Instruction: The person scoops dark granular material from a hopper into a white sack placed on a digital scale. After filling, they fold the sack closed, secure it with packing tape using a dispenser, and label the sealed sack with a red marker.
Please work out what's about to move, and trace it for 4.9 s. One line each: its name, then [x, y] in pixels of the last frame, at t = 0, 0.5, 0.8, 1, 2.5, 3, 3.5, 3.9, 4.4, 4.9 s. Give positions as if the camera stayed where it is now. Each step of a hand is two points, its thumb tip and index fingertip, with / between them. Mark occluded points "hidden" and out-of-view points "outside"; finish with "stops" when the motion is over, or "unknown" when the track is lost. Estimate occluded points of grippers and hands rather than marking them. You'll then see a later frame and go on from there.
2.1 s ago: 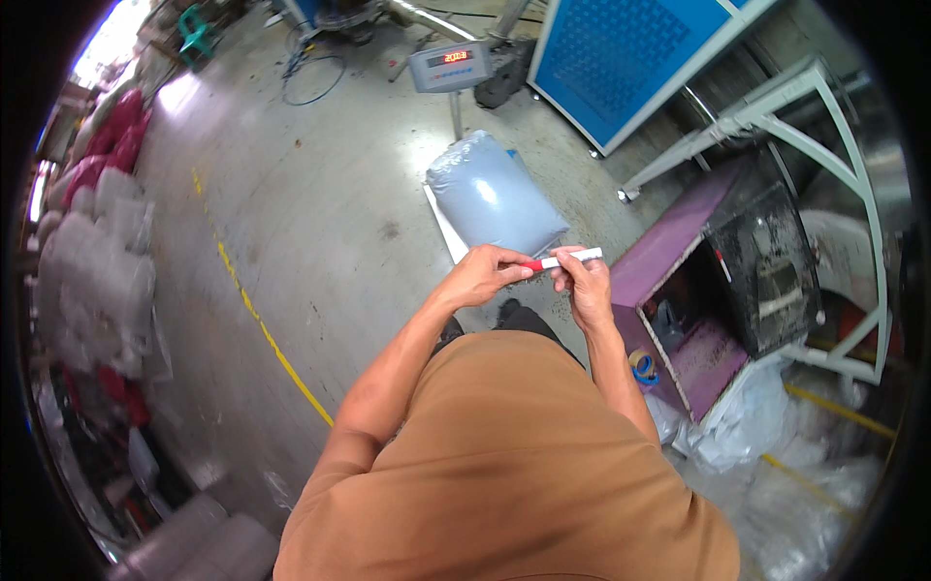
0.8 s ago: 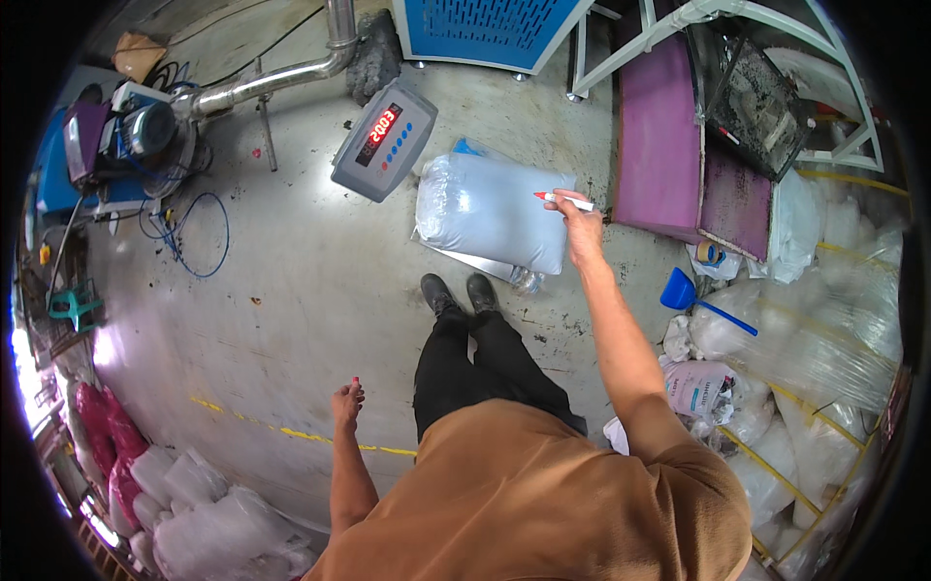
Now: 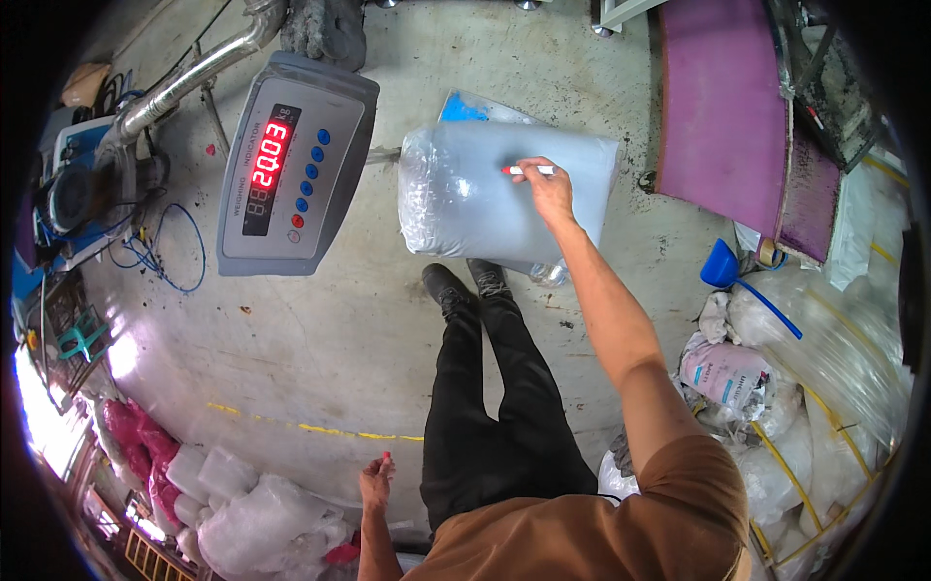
white marker with red tip: [529, 170] [521, 152] [504, 155] [503, 160] [529, 163] [539, 163] [546, 168] [564, 169] [562, 177] [564, 181]
right hand: [526, 165]/[519, 165] [516, 147]/[510, 148] [501, 151]/[495, 152] [498, 160]/[492, 161] [527, 160]/[519, 162] [534, 161]/[526, 164] [542, 165]/[534, 167] [560, 166]/[552, 165] [561, 174]/[552, 173] [563, 176]/[553, 175]

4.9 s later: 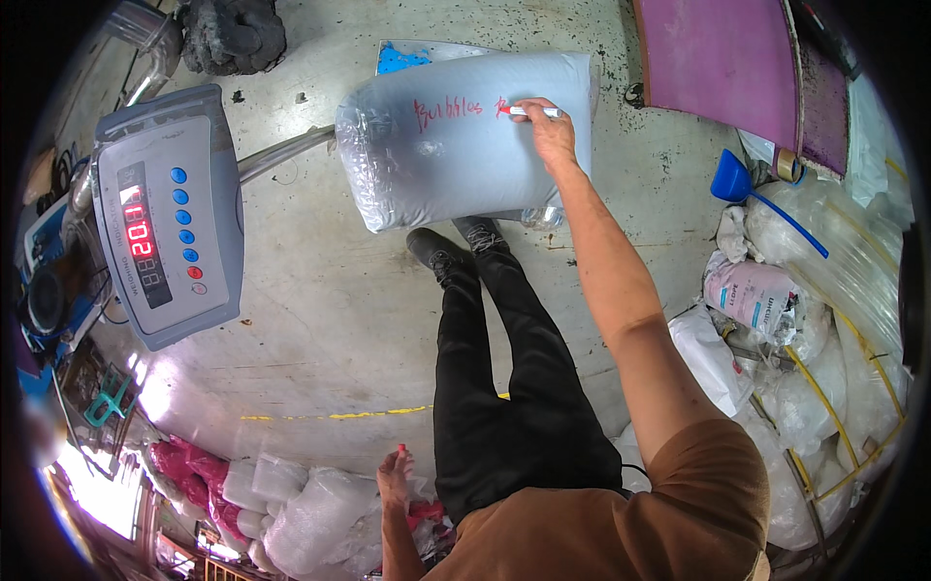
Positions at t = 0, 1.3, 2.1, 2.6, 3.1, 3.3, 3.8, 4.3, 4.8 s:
white marker with red tip: [531, 110] [557, 108] [478, 161] [485, 145] [473, 149] [481, 151] [498, 143] [519, 141] [540, 141]
right hand: [529, 105]/[517, 106] [553, 101]/[544, 102] [474, 153]/[467, 154] [481, 137]/[472, 136] [470, 141]/[464, 141] [476, 144]/[469, 144] [495, 136]/[486, 136] [515, 136]/[507, 134] [535, 135]/[526, 133]

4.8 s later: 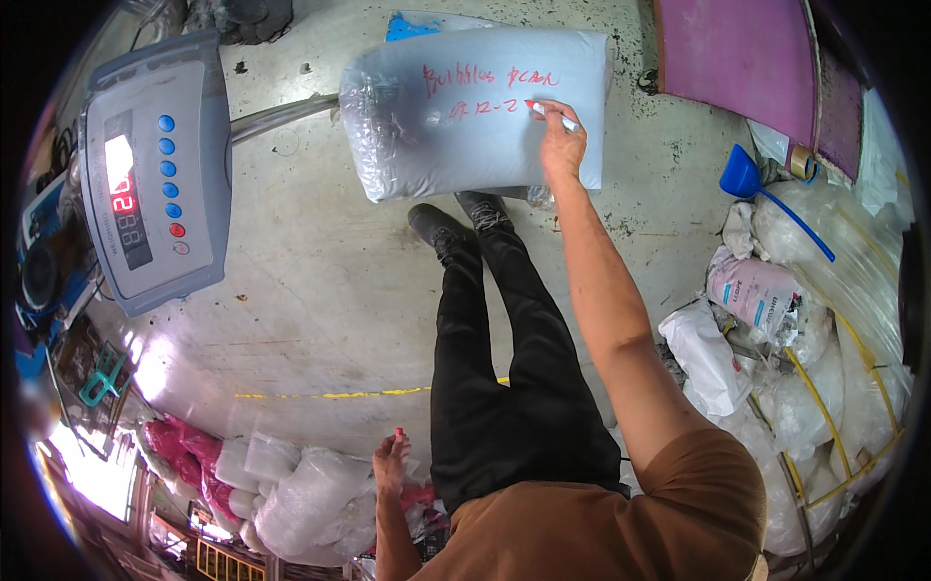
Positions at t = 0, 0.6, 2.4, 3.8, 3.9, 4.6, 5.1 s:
white marker with red tip: [553, 115] [490, 149] [513, 140] [553, 141] [557, 145] [550, 152] [581, 276]
red marker cap: [399, 433] [399, 433] [399, 430] [395, 429] [396, 428] [401, 431] [431, 416]
left hand: [399, 437]/[404, 437] [399, 436]/[404, 436] [400, 434]/[404, 435] [395, 432]/[399, 432] [394, 432]/[399, 432] [404, 437]/[403, 432] [438, 426]/[426, 417]
right hand: [548, 108]/[538, 106] [488, 139]/[481, 139] [505, 134]/[497, 132] [551, 135]/[541, 134] [553, 136]/[543, 135] [545, 145]/[545, 141] [581, 275]/[577, 270]

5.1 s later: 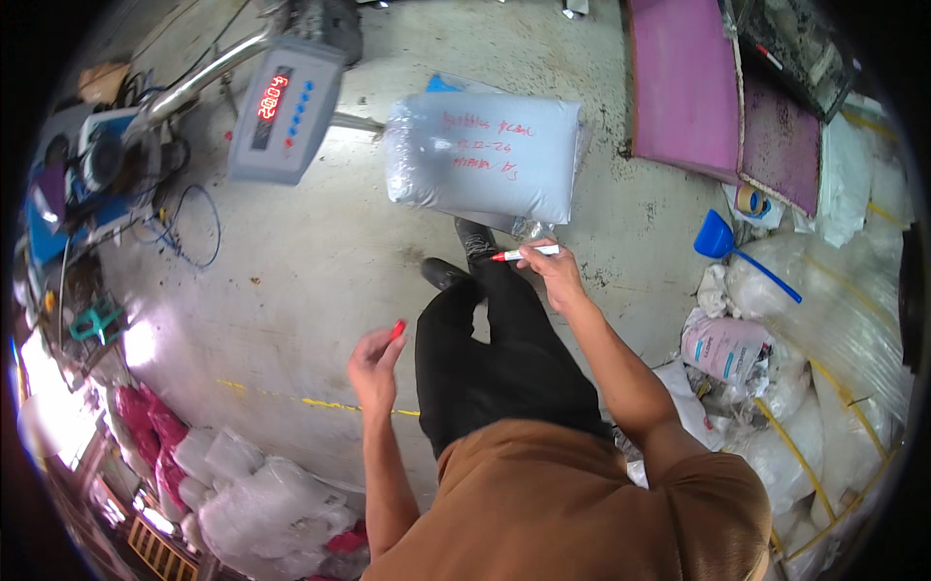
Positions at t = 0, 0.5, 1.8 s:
white marker with red tip: [527, 253] [566, 409] [787, 97]
red marker cap: [397, 330] [480, 430] [769, 84]
left hand: [401, 338]/[393, 332] [481, 443]/[467, 429] [627, 319]/[589, 311]
right hand: [525, 250]/[524, 250] [565, 416]/[556, 400] [785, 92]/[782, 94]

